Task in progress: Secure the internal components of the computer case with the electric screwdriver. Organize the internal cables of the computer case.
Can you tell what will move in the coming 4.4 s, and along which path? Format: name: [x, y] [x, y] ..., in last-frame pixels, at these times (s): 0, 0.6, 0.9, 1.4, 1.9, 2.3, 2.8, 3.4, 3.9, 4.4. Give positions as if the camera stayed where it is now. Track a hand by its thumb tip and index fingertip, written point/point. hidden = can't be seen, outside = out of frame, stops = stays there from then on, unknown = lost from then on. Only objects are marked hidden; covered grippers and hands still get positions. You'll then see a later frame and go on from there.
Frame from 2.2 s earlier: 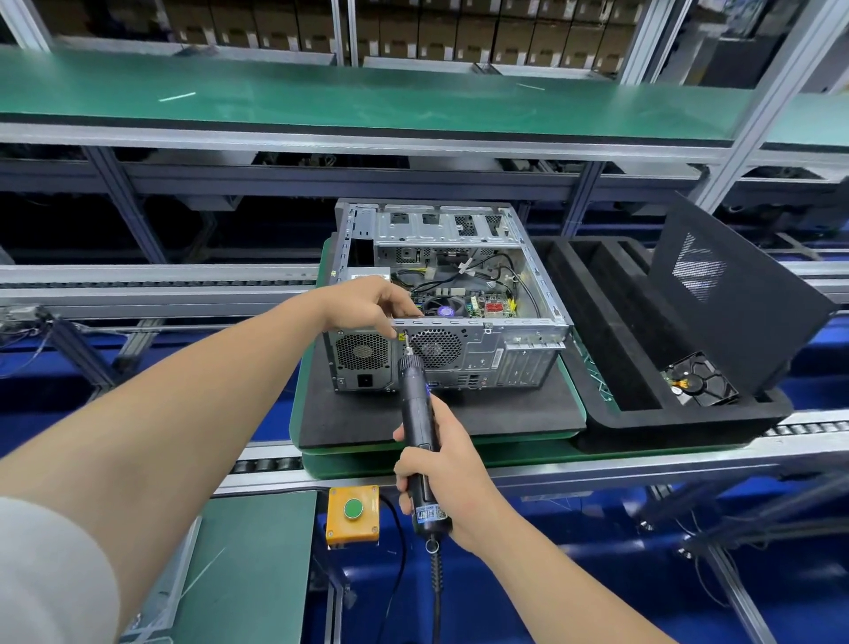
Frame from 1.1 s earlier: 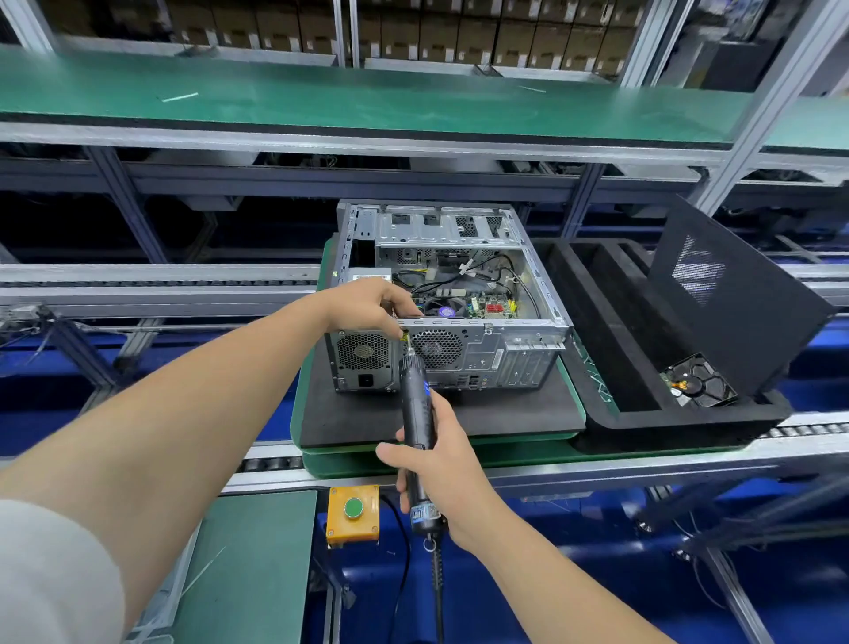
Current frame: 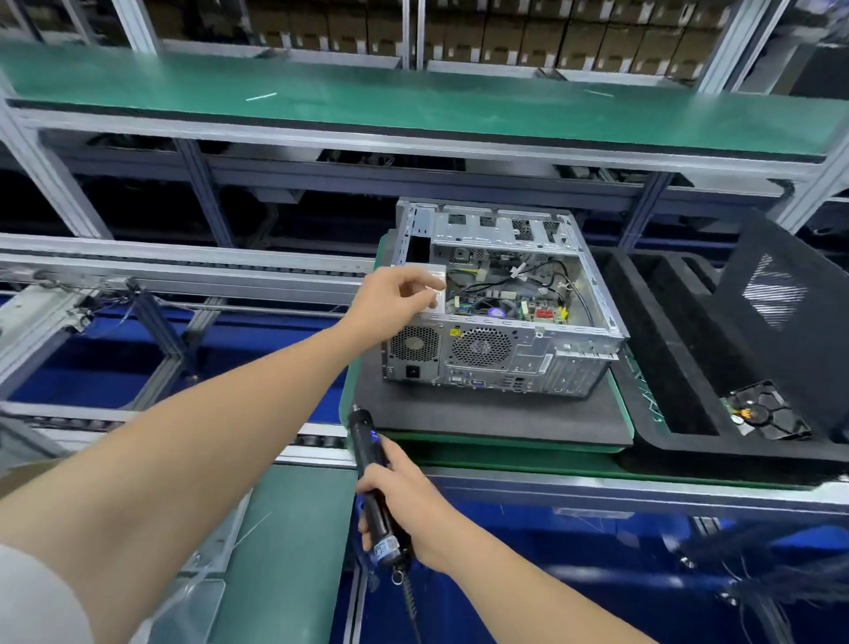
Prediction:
black electric screwdriver: [377, 489] [268, 563] [266, 567] [274, 577] hidden hidden hidden hidden hidden hidden
left hand: [428, 296]/[442, 293] [250, 546]/[239, 566] [273, 547]/[253, 544] [295, 475]/[286, 480] [490, 282]/[489, 299] [708, 331]/[727, 322] [616, 343]/[618, 339] [612, 336]/[614, 337] stops
right hand: [357, 489]/[353, 446] [260, 549]/[289, 505] [267, 573]/[276, 542] [306, 507]/[304, 498] [507, 295]/[494, 315] [736, 322]/[717, 328] [664, 363]/[648, 361] [642, 393]/[621, 401] [645, 390]/[637, 393] [640, 391]/[610, 376]

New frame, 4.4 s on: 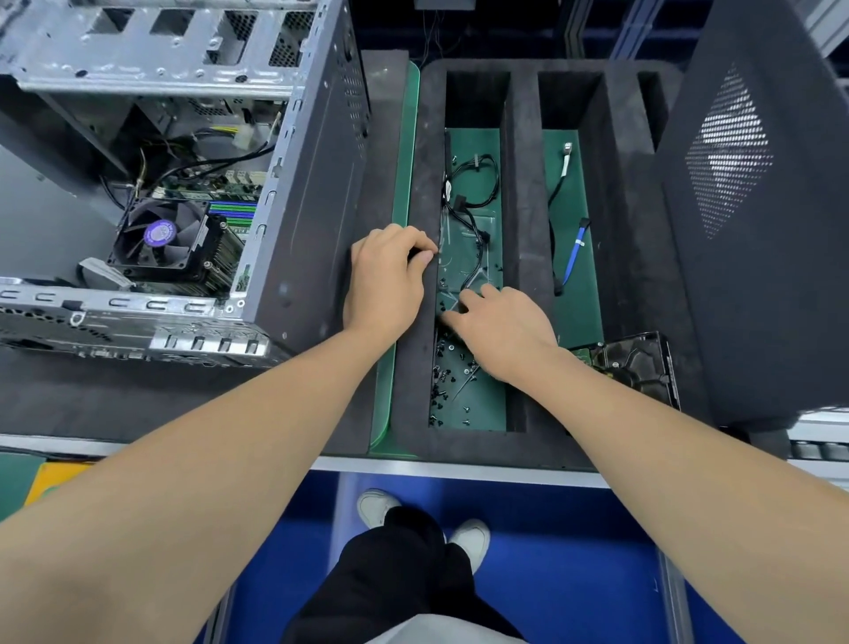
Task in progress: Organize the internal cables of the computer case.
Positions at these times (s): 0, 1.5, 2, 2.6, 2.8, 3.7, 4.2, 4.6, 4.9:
right hand: [481, 334]/[445, 308] [477, 354]/[453, 363] [478, 345]/[469, 346] [479, 346]/[451, 330] [477, 318]/[463, 309] [460, 320]/[445, 263] [457, 338]/[466, 265] [456, 357]/[457, 286] [490, 285]/[468, 255]

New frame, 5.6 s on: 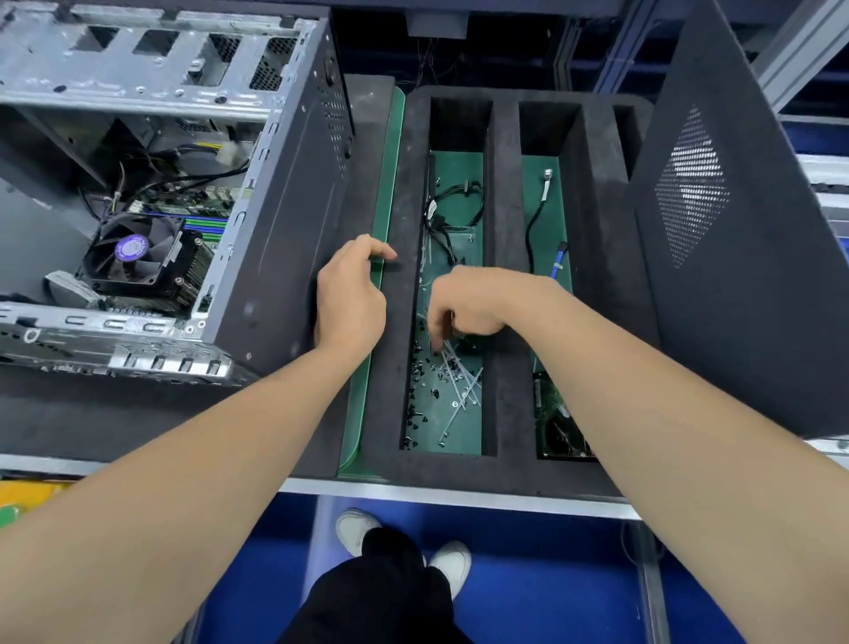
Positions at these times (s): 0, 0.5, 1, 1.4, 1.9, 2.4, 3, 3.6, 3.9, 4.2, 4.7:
left hand: [350, 277]/[388, 260] [351, 279]/[389, 265] [356, 271]/[389, 267] [358, 269]/[390, 268] [359, 271]/[393, 268] [406, 212]/[415, 201] outside outside outside outside outside
right hand: [469, 310]/[438, 348] [456, 353]/[422, 398] [419, 410]/[428, 393] [448, 364]/[443, 354] [451, 341]/[445, 328] [458, 181]/[461, 225] outside outside outside outside outside

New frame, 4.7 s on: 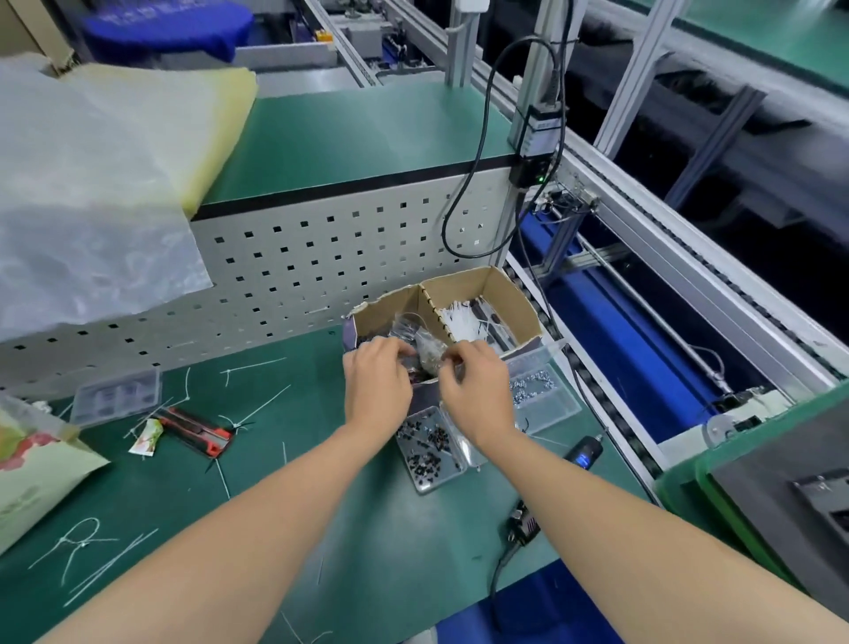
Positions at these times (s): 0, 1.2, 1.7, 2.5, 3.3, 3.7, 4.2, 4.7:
left hand: [390, 363]/[411, 354] [388, 352]/[392, 338] [388, 352]/[391, 339] [379, 337]/[392, 334] outside outside outside outside
right hand: [449, 362]/[445, 361] [413, 330]/[408, 333] [412, 339]/[411, 337] [419, 312]/[414, 310] outside outside outside outside

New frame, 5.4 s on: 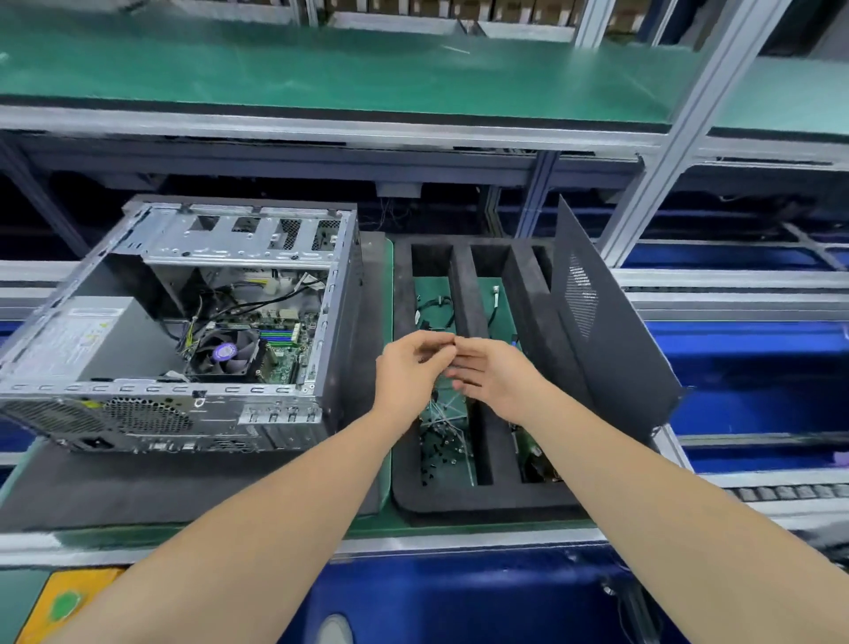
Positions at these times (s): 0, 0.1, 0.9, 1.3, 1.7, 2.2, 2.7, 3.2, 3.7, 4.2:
black electric screwdriver: outside outside outside outside outside outside [46, 600] [184, 580] [178, 581] [199, 587]
small screw: hidden hidden hidden hidden hidden hidden [6, 476] [129, 474] [142, 474] [174, 473]
left hand: [449, 351]/[455, 341] [451, 333]/[460, 326] outside outside outside outside [4, 455]/[13, 475] [133, 456]/[139, 468] [145, 467]/[147, 472] [185, 460]/[176, 471]
right hand: [453, 344]/[441, 352] [459, 331]/[442, 336] [29, 346]/outside outside outside outside outside/[16, 544] [114, 636]/[145, 527] [92, 637]/[146, 532] [120, 642]/[188, 519]

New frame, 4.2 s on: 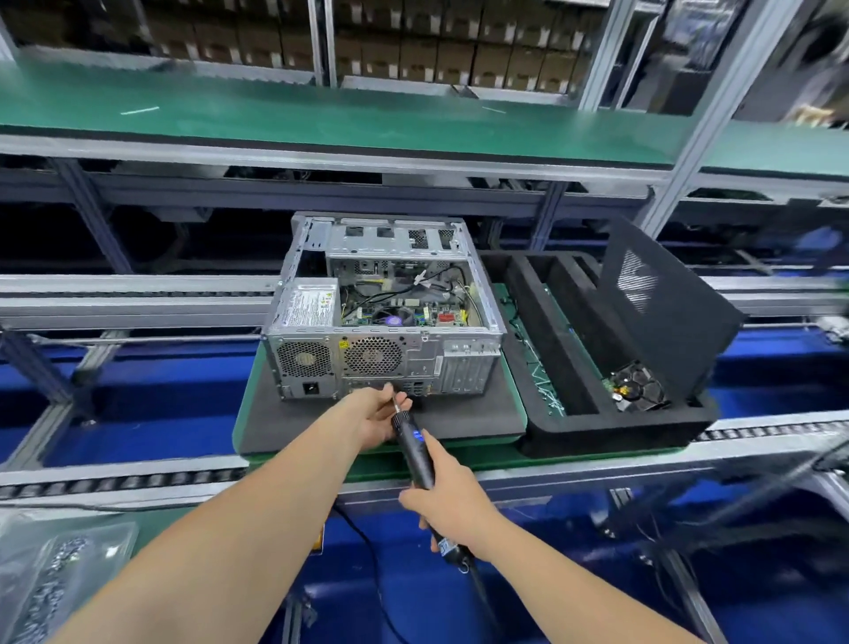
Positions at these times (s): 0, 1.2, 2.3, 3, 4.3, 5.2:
black electric screwdriver: [426, 478] [416, 472] [414, 471] [409, 467] [417, 474] [418, 469]
small screw: [394, 400] [403, 388] [404, 388] [402, 387] [404, 388] [406, 380]
left hand: [396, 392]/[400, 395] [405, 392]/[413, 387] [406, 383]/[412, 383] [403, 383]/[413, 389] [391, 395]/[405, 387] [404, 375]/[412, 379]
right hand: [404, 498]/[417, 427] [385, 481]/[410, 422] [383, 480]/[407, 422] [380, 466]/[402, 420] [384, 481]/[412, 429] [388, 475]/[411, 423]

